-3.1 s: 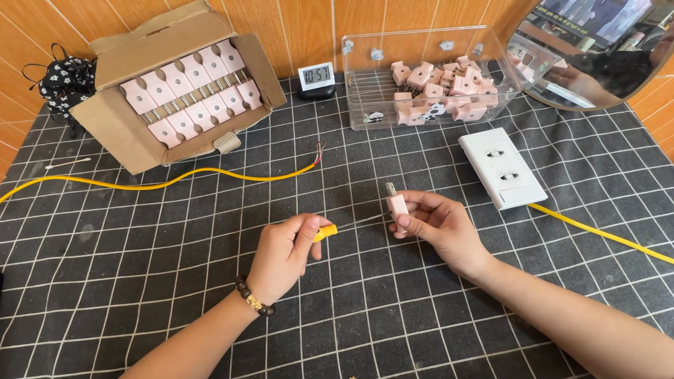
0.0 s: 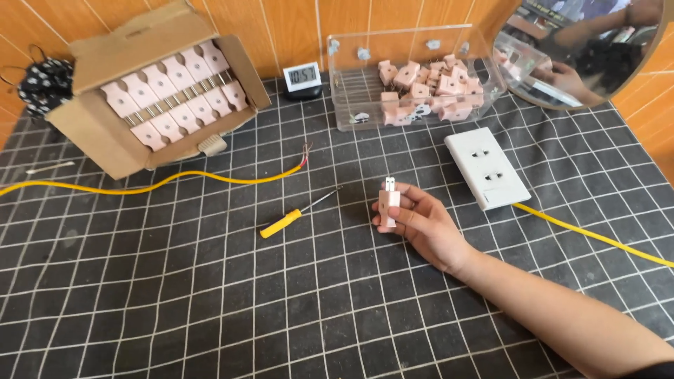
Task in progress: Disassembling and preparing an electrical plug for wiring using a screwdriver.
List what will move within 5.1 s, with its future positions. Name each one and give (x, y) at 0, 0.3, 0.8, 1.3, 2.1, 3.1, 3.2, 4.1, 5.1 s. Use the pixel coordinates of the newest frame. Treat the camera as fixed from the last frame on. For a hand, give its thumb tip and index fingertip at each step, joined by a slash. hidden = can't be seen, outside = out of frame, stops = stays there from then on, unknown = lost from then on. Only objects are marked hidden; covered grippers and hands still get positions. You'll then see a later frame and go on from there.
yellow-handled screwdriver: (298, 214) (298, 214) (295, 209) (309, 224) (307, 228) (307, 224) (308, 229) (310, 233) (301, 220)
left hand: (267, 360)/(190, 328) (312, 232)/(307, 195) (297, 214)/(299, 198) (307, 235)/(322, 225) (297, 219)/(308, 220) (307, 228)/(315, 213) (304, 223)/(314, 221) (305, 226)/(313, 226) (298, 219)/(305, 212)
right hand: (390, 211)/(379, 188) (384, 221)/(377, 192) (390, 206)/(370, 185) (384, 212)/(369, 185) (374, 229)/(373, 194) (375, 222)/(372, 191) (374, 221)/(371, 191) (371, 225)/(375, 197) (379, 215)/(367, 188)

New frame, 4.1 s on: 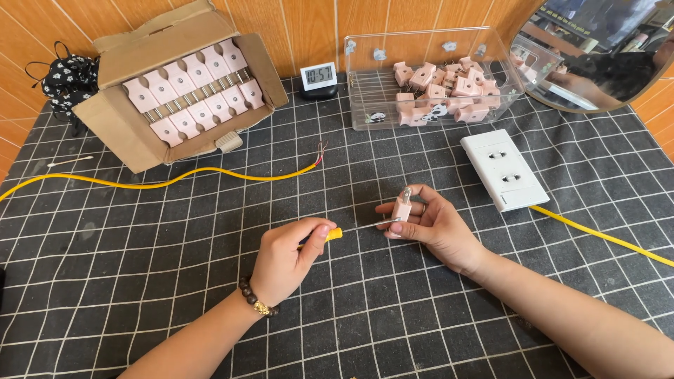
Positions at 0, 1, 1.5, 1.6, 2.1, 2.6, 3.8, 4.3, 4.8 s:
yellow-handled screwdriver: (338, 233) (328, 219) (329, 221) (330, 224) (332, 226) (328, 215) (345, 228) (344, 233) (347, 235)
pink plug body: (401, 213) (409, 210) (408, 216) (408, 216) (408, 214) (403, 219) (399, 198) (398, 200) (405, 201)
pink plug cover half: hidden (368, 202) (368, 202) (368, 202) (368, 202) (370, 203) (338, 174) stops
left hand: (327, 226)/(334, 226) (319, 219)/(326, 213) (319, 220)/(326, 217) (319, 222)/(327, 220) (320, 223)/(329, 221) (324, 221)/(325, 202) (338, 240)/(347, 221) (339, 241)/(347, 228) (343, 245)/(351, 228)
right hand: (392, 227)/(395, 199) (400, 217)/(387, 190) (393, 223)/(380, 195) (395, 221)/(383, 190) (400, 219)/(382, 221) (389, 223)/(378, 217) (400, 214)/(392, 185) stops

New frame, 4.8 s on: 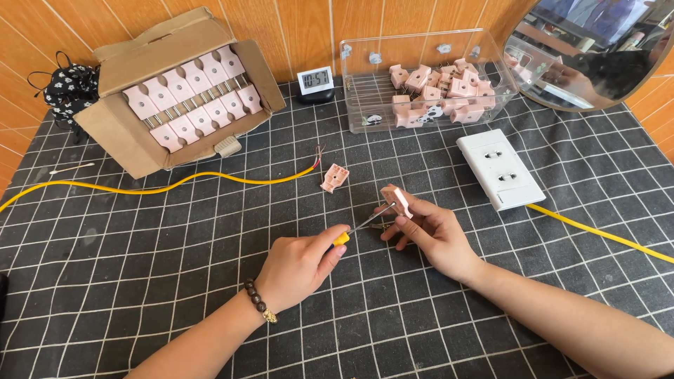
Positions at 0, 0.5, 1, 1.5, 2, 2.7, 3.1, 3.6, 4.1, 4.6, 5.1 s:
yellow-handled screwdriver: (343, 238) (309, 205) (305, 205) (310, 209) (313, 213) (318, 216) (318, 219) (318, 219) (324, 224) (329, 227) (331, 231)
pink plug body: (400, 203) (350, 161) (350, 166) (361, 167) stops
metal plug prong: hidden hidden hidden (376, 226) (386, 233) hidden hidden hidden (382, 238) (399, 212) (401, 211)
left hand: (340, 248)/(347, 231) (310, 215)/(311, 195) (307, 213)/(308, 198) (312, 217)/(314, 197) (316, 219)/(316, 202) (319, 224)/(322, 204) (320, 225)/(324, 207) (320, 225)/(323, 206) (324, 232)/(325, 214) (324, 231)/(332, 219) (324, 232)/(333, 223)
right hand: (397, 219)/(388, 184) (393, 231)/(394, 177) (392, 232)/(382, 196) (391, 231)/(384, 219) (392, 228)/(387, 225) (395, 238)/(384, 231) (394, 247)/(374, 239) (402, 241)/(379, 229) (387, 238)/(381, 232) (405, 205)/(398, 204) (403, 208)/(394, 206)

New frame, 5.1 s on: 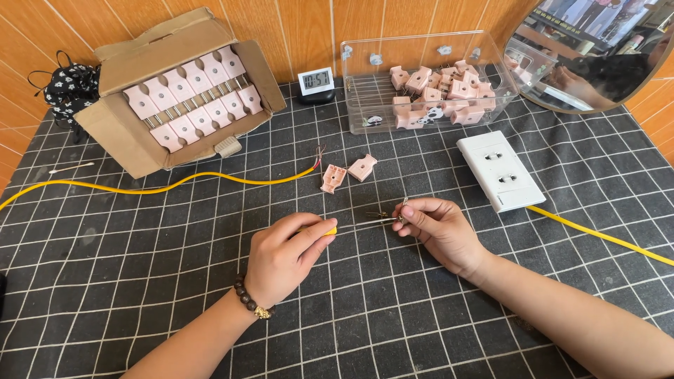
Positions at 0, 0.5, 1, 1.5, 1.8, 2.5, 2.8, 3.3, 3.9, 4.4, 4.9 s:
metal plug prong: (402, 212) (401, 211) (400, 212) (400, 212) (402, 211) (402, 211) (399, 211) (399, 199) (393, 201) stops
metal plug prong: (377, 214) (377, 214) (377, 214) (377, 214) (377, 214) (377, 214) (377, 214) (377, 214) (387, 217) (397, 214) (403, 212)
left hand: (326, 232)/(335, 222) (324, 237)/(341, 235) (325, 229)/(337, 222) (335, 237)/(339, 227) (331, 236)/(338, 227) (336, 239)/(340, 230) (323, 227)/(332, 224) (315, 223)/(327, 223) (316, 226)/(326, 224) (324, 225)/(325, 214) (324, 228)/(332, 215)
right hand: (405, 208)/(395, 207) (402, 211)/(396, 210) (401, 214)/(397, 213) (400, 213)/(396, 211) (401, 212)/(397, 210) (400, 212)/(397, 211) (399, 214)/(396, 212) (405, 203)/(403, 191) (398, 219)/(397, 215) (398, 212)/(397, 208) (406, 209)/(400, 208)

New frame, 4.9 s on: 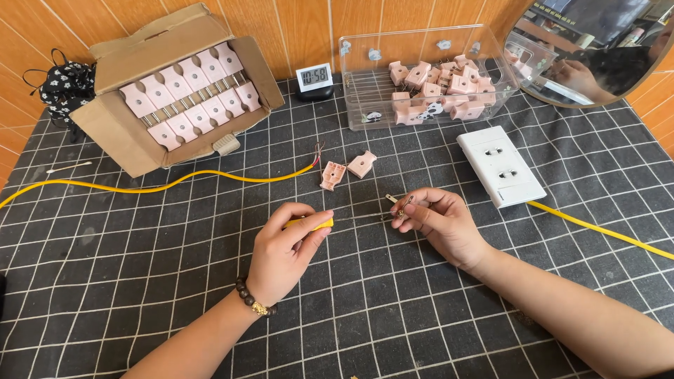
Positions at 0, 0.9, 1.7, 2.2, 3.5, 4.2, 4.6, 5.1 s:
metal plug prong: (403, 210) (401, 211) (400, 213) (399, 213) (398, 209) (395, 214) (394, 215) (392, 219)
yellow cable with stripped ends: (164, 187) (164, 187) (164, 187) (164, 187) (164, 187) (163, 198) (164, 229) (193, 227)
left hand: (323, 227)/(331, 213) (336, 239)/(342, 211) (330, 233)/(336, 215) (328, 232)/(338, 216) (309, 207)/(300, 192) (312, 212)/(296, 194) (297, 213)/(314, 198) (333, 242)/(352, 234)

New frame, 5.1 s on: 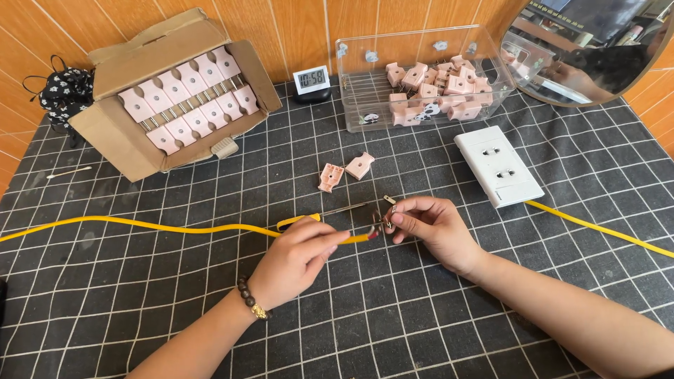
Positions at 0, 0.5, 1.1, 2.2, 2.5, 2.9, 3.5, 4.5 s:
yellow-handled screwdriver: (318, 216) (318, 216) (318, 216) (332, 225) (321, 223) (320, 239) (322, 239) (325, 238)
yellow cable with stripped ends: (190, 231) (193, 233) (195, 236) (197, 242) stops
left hand: (331, 244)/(349, 236) (331, 253)/(348, 247) (335, 258)/(348, 255) (322, 233)/(327, 216) (305, 218)/(311, 217) (303, 225)/(309, 230) (304, 225)/(312, 233) (320, 235)/(325, 232)
right hand: (393, 216)/(389, 214) (390, 224)/(386, 221) (389, 226)/(384, 222) (387, 226)/(384, 227) (387, 226)/(383, 227) (388, 225)/(384, 226) (388, 223)/(384, 223) (391, 215)/(387, 216)

